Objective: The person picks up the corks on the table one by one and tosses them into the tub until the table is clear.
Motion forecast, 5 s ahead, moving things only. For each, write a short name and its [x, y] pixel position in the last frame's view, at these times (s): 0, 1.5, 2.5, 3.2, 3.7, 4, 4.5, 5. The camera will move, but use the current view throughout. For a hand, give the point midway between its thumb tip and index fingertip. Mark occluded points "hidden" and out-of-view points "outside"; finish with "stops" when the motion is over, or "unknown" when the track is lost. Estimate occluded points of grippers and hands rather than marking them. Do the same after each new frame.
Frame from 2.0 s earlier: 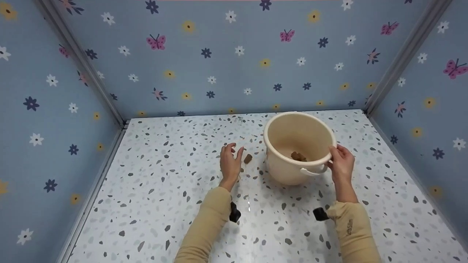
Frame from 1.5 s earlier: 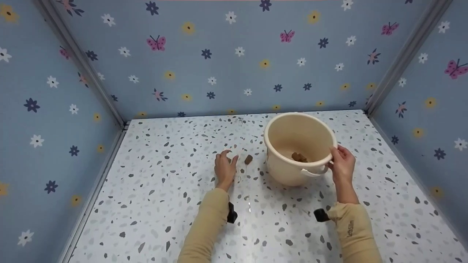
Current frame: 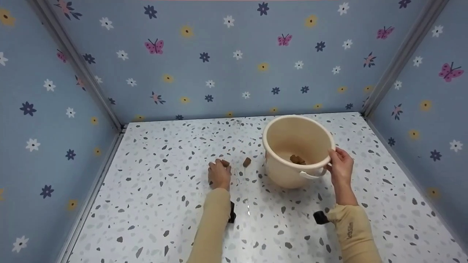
brown cork: [225, 163] [227, 164] [234, 149] [257, 138] [276, 141] hidden hidden hidden
left hand: [223, 163] [224, 163] [231, 149] [252, 138] [271, 141] [276, 139] [261, 135] [251, 140]

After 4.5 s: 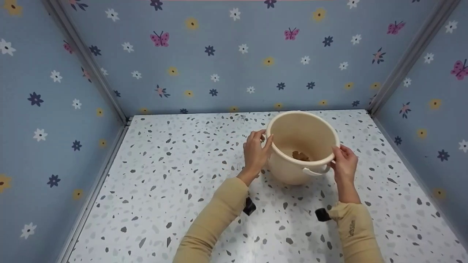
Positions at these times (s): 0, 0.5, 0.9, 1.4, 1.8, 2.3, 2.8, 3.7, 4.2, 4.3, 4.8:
brown cork: [250, 157] [250, 157] [250, 157] [250, 157] [250, 157] [250, 157] [250, 157] [250, 157] [248, 156] [247, 155] [241, 144]
left hand: [264, 130] [254, 135] [250, 139] [241, 145] [241, 152] [243, 155] [243, 155] [244, 157] [242, 156] [241, 155] [235, 144]

